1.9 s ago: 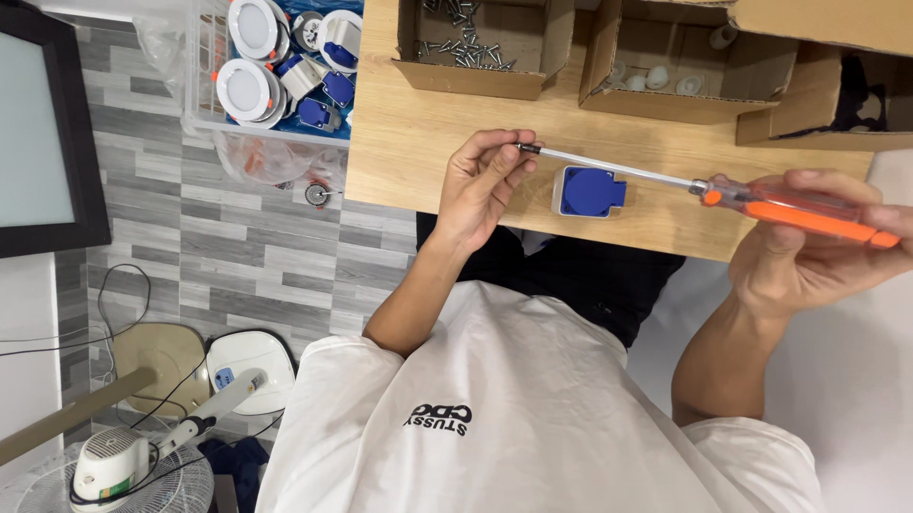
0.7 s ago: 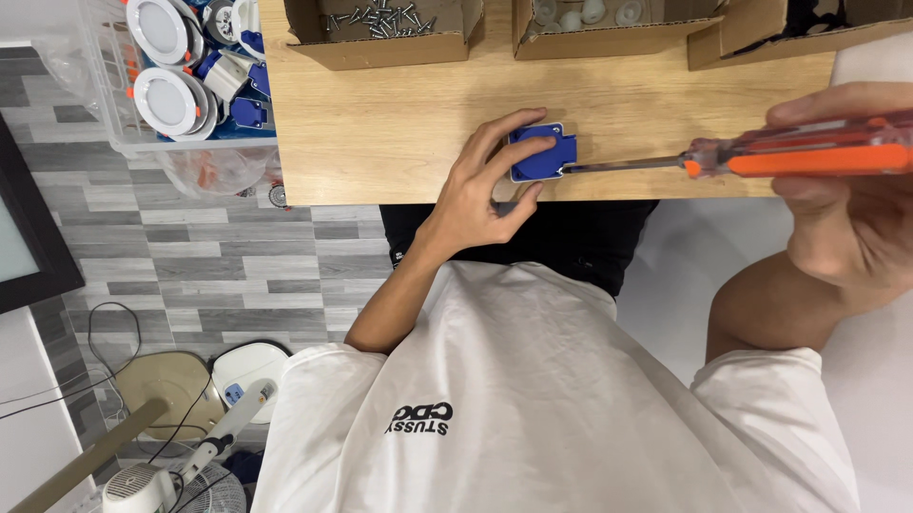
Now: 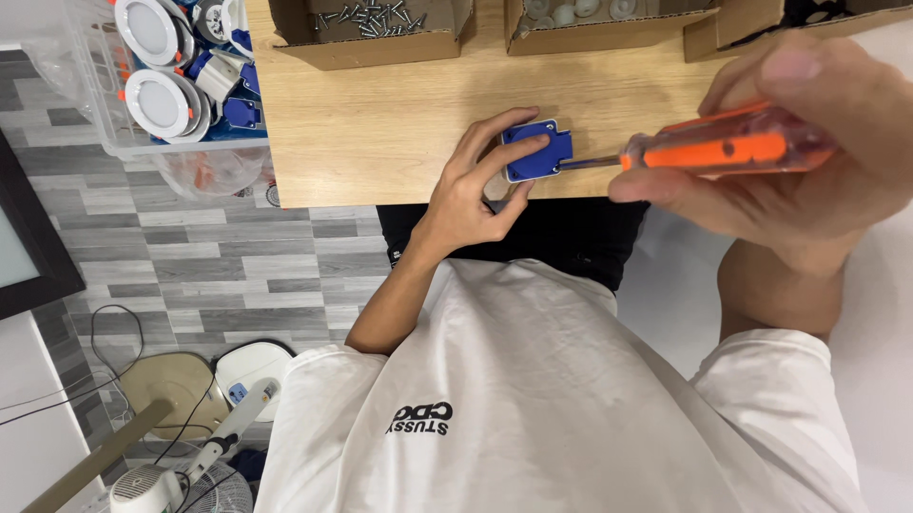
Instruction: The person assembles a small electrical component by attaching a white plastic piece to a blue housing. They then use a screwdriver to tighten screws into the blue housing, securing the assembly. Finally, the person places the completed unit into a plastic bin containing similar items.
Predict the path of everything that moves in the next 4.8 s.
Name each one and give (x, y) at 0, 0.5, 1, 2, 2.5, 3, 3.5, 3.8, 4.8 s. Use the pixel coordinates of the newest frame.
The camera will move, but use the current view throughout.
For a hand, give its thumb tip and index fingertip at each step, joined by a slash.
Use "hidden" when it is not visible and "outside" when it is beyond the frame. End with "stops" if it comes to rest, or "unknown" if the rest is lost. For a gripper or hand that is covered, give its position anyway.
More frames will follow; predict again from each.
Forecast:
orange-handled screwdriver: (692, 151) (705, 149) (680, 146) (676, 153) (671, 140) (659, 151) (666, 147) (672, 151) (668, 155)
small silver screw: (555, 167) (560, 162) (569, 152) (578, 147) (582, 146) (580, 147) (580, 148) (586, 146) (576, 148)
left hand: (531, 176)/(544, 140) (540, 176)/(542, 143) (552, 192)/(539, 154) (557, 200)/(540, 149) stops
right hand: (615, 175)/(778, 53) (695, 162)/(754, 74) (667, 176)/(730, 101) (656, 164)/(698, 102) (672, 160)/(684, 96) (610, 190)/(659, 111) (603, 184)/(664, 105) (666, 173)/(665, 113) (603, 170)/(671, 112)

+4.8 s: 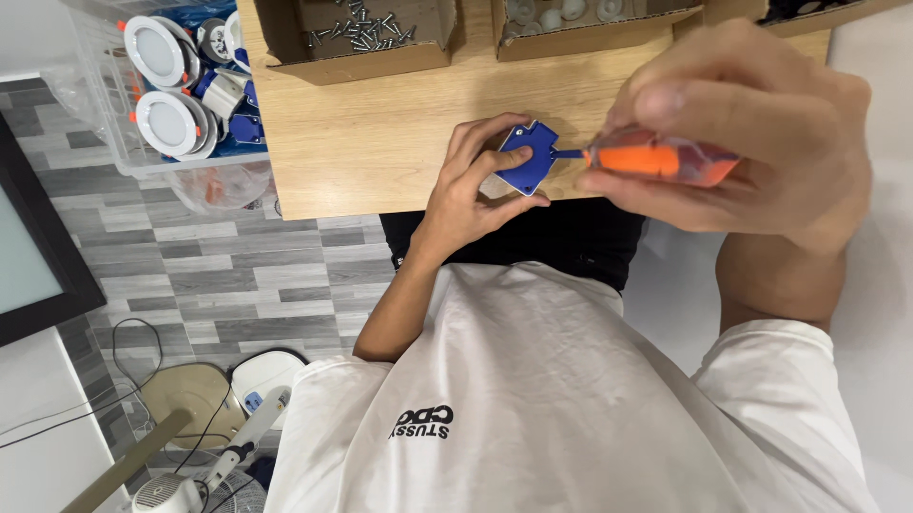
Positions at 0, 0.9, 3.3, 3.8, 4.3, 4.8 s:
orange-handled screwdriver: (642, 157) (627, 149) (732, 70) outside outside outside
small silver screw: (552, 154) (509, 167) (548, 146) stops
right hand: (581, 174)/(640, 116) (611, 176)/(658, 78) (722, 50)/(691, 55) outside outside outside

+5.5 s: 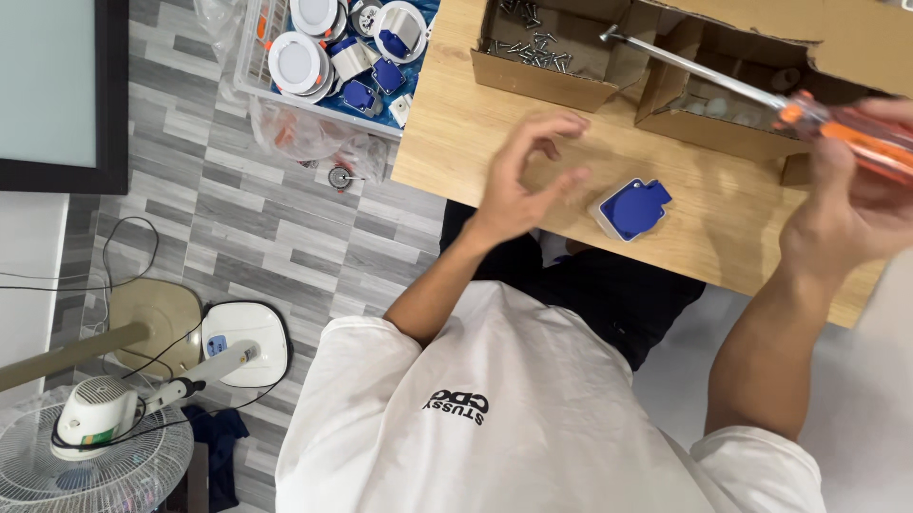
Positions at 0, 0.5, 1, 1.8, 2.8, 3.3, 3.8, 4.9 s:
orange-handled screwdriver: (806, 117) (807, 240) (794, 256) (766, 249) (877, 302) (880, 275) (870, 249) (831, 263)
small silver screw: hidden hidden (671, 214) (671, 214) (666, 211) (656, 198) stops
small silver screw: (608, 33) (601, 163) (616, 181) (595, 167) (664, 249) (691, 234) (710, 226) (724, 224)
left hand: (590, 175)/(582, 131) (606, 174)/(618, 137) (601, 175)/(605, 169) (588, 166)/(594, 169) (614, 235)/(665, 187) (642, 248)/(645, 186) (634, 248)/(651, 190) (637, 250)/(651, 192)
right hand: (824, 123)/(864, 111) (848, 263)/outside (832, 276)/(900, 286) (796, 268)/(857, 278) outside (902, 287)/outside (838, 264)/outside (768, 295)/(911, 245)

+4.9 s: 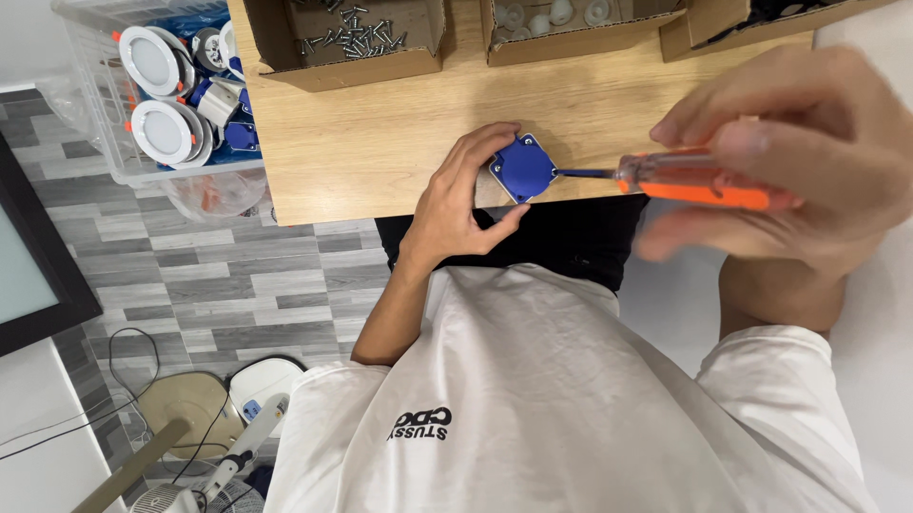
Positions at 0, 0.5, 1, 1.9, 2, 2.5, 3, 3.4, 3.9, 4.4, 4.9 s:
orange-handled screwdriver: (671, 175) (673, 176) (672, 173) (676, 165) (672, 158) (673, 186) (657, 167) (655, 163) (656, 167) (646, 176) (646, 165)
right hand: (635, 224)/(727, 135) (638, 208)/(722, 137) (718, 162)/(661, 156) (693, 166)/(669, 146) (629, 209)/(712, 113) (695, 195)/(654, 152) (605, 197)/(702, 119) (658, 186)/(699, 120) (678, 182)/(694, 116) (592, 199)/(645, 150) (614, 187)/(657, 135)

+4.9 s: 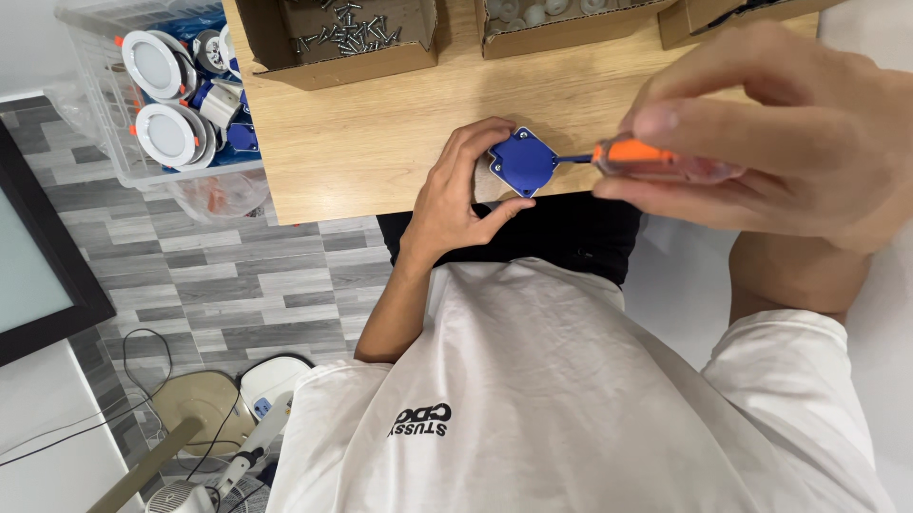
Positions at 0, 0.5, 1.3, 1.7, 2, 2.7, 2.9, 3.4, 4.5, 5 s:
orange-handled screwdriver: (639, 158) (654, 173) (655, 185) (650, 160) (649, 169) (536, 57) (502, 22) (426, 4) (637, 124) (636, 142)
small silver screw: hidden hidden hidden hidden hidden hidden hidden hidden (414, 129) (425, 152)
left hand: (536, 202)/(508, 135) (536, 203)/(507, 136) (538, 204)/(508, 137) (534, 206)/(509, 139) (534, 205)/(506, 137) (539, 196)/(501, 135) (537, 195)/(501, 134) (537, 194)/(502, 131) (414, 158)/(386, 117) (435, 161)/(425, 152)
right hand: (608, 182)/(649, 128) (678, 180)/(644, 148) (642, 190)/(663, 143) (674, 175)/(653, 134) (633, 213)/(665, 139) unknown

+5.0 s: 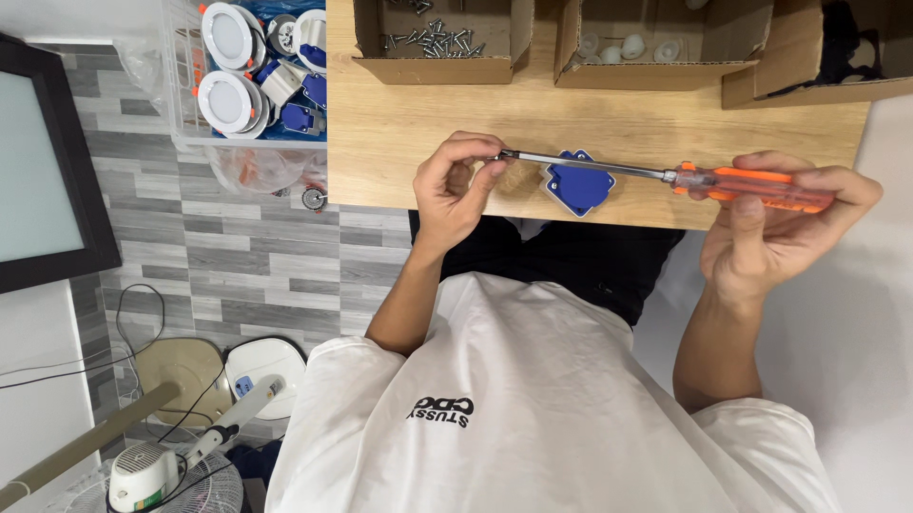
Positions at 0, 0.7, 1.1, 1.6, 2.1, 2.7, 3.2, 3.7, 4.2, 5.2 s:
orange-handled screwdriver: (696, 181) (717, 191) (766, 216) (807, 249) (812, 229) (785, 219) (772, 205) (755, 202) (748, 212) (732, 217)
blue and white socket housing: (578, 184) (578, 184) (578, 184) (580, 184) (578, 189) (577, 203) stops
small silver screw: (609, 182) (609, 182) (609, 182) (610, 183) (604, 172) (591, 178) hidden hidden hidden hidden
small silver screw: (496, 154) (513, 176) (535, 206) (589, 224) (603, 211) (614, 200) (622, 194) (617, 196) stops
left hand: (503, 164)/(497, 153) (518, 179)/(511, 175) (562, 230)/(550, 188) (576, 220)/(590, 161) (582, 217)/(581, 162) (589, 236)/(595, 169) stops
right hand: (749, 193)/(811, 183) (757, 214)/(831, 198) (831, 232)/(869, 202) (890, 270)/(897, 225) (874, 238)/(889, 200) (763, 240)/(852, 201) (764, 236)/(872, 145) (718, 243)/(851, 145) (707, 247)/(827, 167) (735, 260)/(736, 216)

